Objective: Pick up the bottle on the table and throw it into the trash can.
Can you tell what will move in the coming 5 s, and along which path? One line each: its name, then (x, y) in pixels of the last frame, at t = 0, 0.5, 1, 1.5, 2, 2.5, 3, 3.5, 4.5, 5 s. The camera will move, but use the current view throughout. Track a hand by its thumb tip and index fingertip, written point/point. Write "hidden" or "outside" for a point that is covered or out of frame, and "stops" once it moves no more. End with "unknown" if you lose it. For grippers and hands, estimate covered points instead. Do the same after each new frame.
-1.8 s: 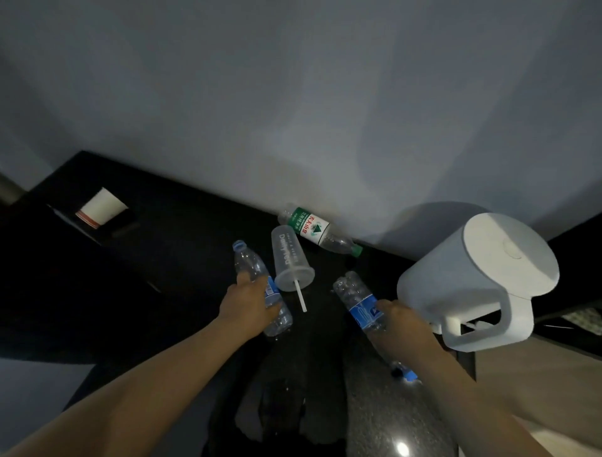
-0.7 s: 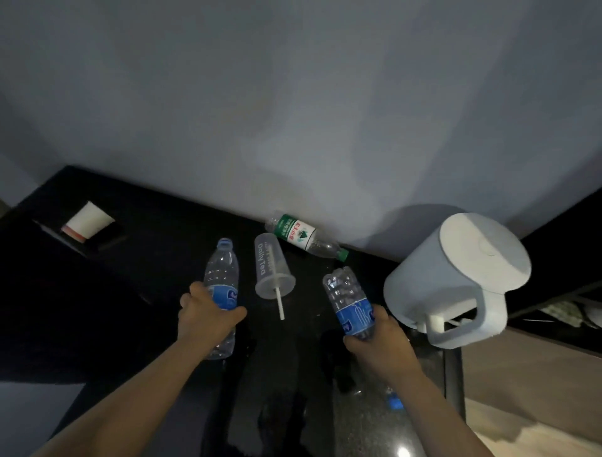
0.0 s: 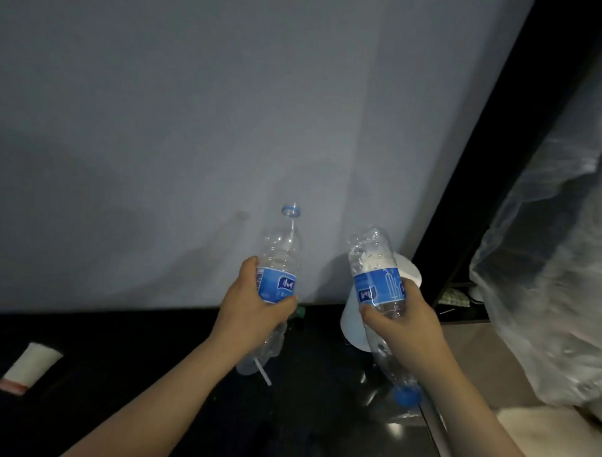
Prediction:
uncapped clear bottle with blue label: (276, 283) (497, 330) hidden hidden outside outside outside outside outside outside
blue-capped clear bottle with blue label: (384, 311) outside hidden hidden hidden hidden outside outside outside outside
left hand: (297, 300)/(272, 261) (558, 387)/(535, 315) unknown
right hand: (363, 307)/(379, 285) outside unknown

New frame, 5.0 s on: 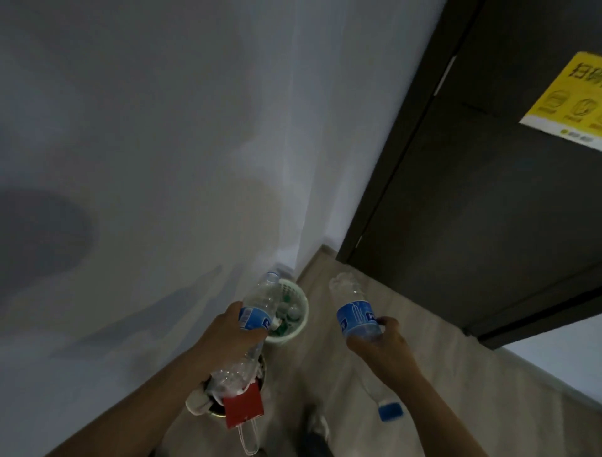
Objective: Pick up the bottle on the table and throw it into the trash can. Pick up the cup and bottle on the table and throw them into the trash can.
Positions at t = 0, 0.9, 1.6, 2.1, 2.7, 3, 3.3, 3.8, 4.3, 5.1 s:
uncapped clear bottle with blue label: (254, 320) (261, 326) (272, 322) (272, 322) (272, 322) (272, 322) (272, 322) hidden hidden hidden
blue-capped clear bottle with blue label: (365, 341) (329, 328) (309, 325) (279, 301) (279, 308) (279, 308) (279, 308) hidden hidden hidden
left hand: (266, 331)/(250, 309) (277, 315)/(263, 311) (268, 321)/(258, 318) (258, 317)/(251, 316) (254, 298)/(247, 295) (229, 301)/(214, 291) (105, 425)/(70, 403) unknown
right hand: (349, 343)/(372, 322) (317, 300)/(327, 299) (296, 304)/(306, 303) (275, 292)/(283, 285) (291, 284)/(291, 273) (275, 275)/(264, 258) (170, 349)/(142, 322) unknown

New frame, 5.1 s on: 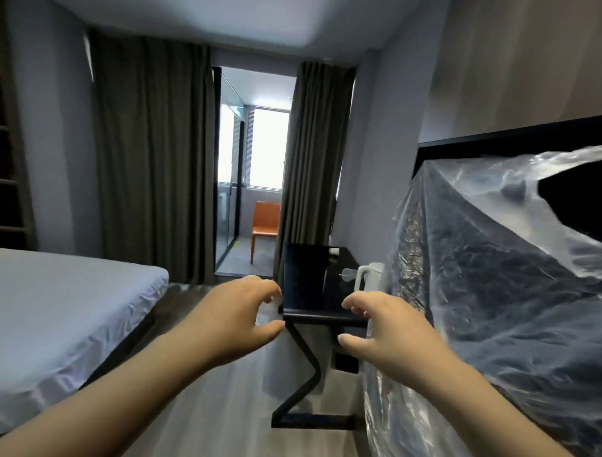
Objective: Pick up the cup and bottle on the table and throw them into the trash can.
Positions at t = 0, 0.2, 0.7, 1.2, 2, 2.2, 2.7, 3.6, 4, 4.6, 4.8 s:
left hand: (290, 319)/(288, 291) (266, 290)/(267, 269) (278, 249)/(278, 239) (284, 238)/(286, 232) (291, 228)/(295, 225) (298, 227)/(302, 225) (301, 229)/(306, 227) (322, 237)/(327, 238) (327, 246)/(332, 247) (331, 246)/(334, 244) (332, 251)/(335, 249)
right hand: (337, 330)/(336, 297) (302, 297)/(305, 275) (306, 257)/(308, 246) (304, 245)/(308, 238) (309, 236)/(315, 233) (314, 236)/(320, 234) (314, 237)/(320, 236) (342, 258)/(351, 261) (342, 269)/(355, 272) (332, 255)/(344, 259) (330, 254)/(341, 257)

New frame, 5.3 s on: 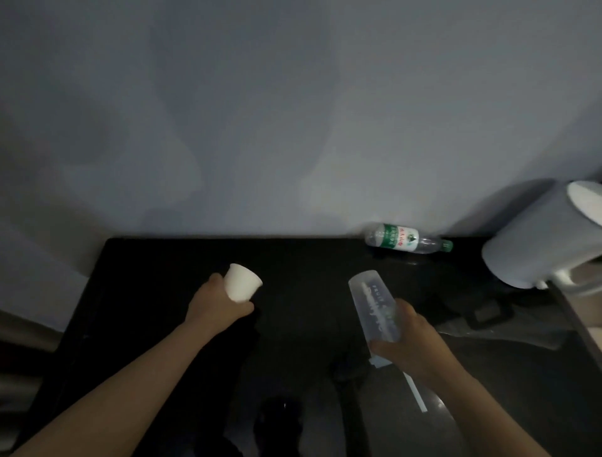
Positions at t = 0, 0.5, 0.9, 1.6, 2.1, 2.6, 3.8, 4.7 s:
clear plastic cup with straw: (376, 316) outside hidden hidden hidden hidden outside outside
white paper cup with red stripe: (239, 285) (538, 320) outside outside outside outside outside outside
left hand: (252, 307)/(226, 285) (589, 381)/(548, 325) outside outside unknown
right hand: (369, 346)/(386, 306) outside unknown

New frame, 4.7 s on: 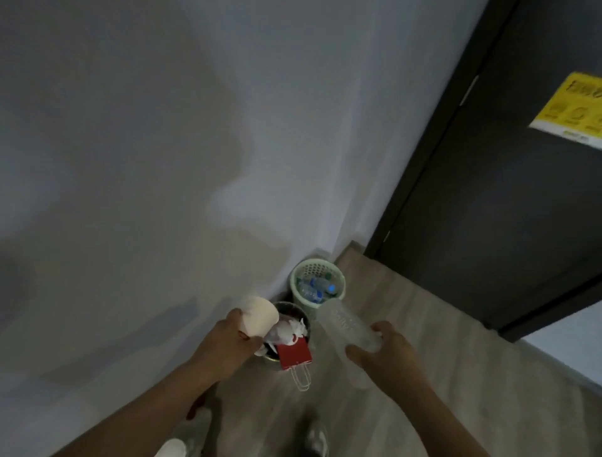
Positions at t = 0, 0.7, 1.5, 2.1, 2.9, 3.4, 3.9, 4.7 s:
clear plastic cup with straw: (349, 339) (318, 298) (294, 325) (304, 322) (304, 322) hidden hidden hidden
white paper cup with red stripe: (256, 318) (268, 300) (273, 330) (270, 328) (270, 328) hidden hidden hidden
left hand: (262, 337)/(245, 316) (272, 305)/(258, 298) (276, 334)/(262, 323) (278, 314)/(271, 308) (258, 260)/(238, 241) unknown
right hand: (344, 347)/(368, 326) (312, 299)/(326, 296) (290, 329)/(303, 321) (309, 315)/(317, 305) (296, 231)/(283, 213) unknown

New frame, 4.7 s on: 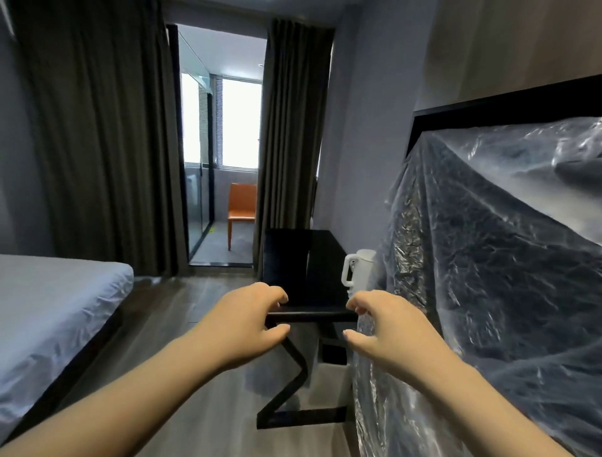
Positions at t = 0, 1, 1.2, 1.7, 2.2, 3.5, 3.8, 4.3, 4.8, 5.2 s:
clear bottle with green and white label: hidden (354, 265) (354, 265) (354, 265) (354, 265) (347, 248) (347, 226) (363, 208) (331, 232) (205, 298)
left hand: (295, 319)/(295, 292) (270, 230)/(274, 222) (282, 225)/(285, 218) (301, 226)/(304, 222) (311, 230)/(314, 227) (321, 235)/(324, 234) (323, 222)/(328, 220) (345, 210)/(355, 207) (326, 236)/(343, 234) (256, 300)/(273, 307)
right hand: (342, 326)/(341, 303) (292, 239)/(296, 232) (302, 234)/(306, 228) (321, 235)/(324, 232) (335, 246)/(342, 243) (341, 251)/(350, 251) (340, 229)/(350, 228) (349, 216)/(362, 210) (314, 245)/(327, 236) (201, 314)/(187, 308)

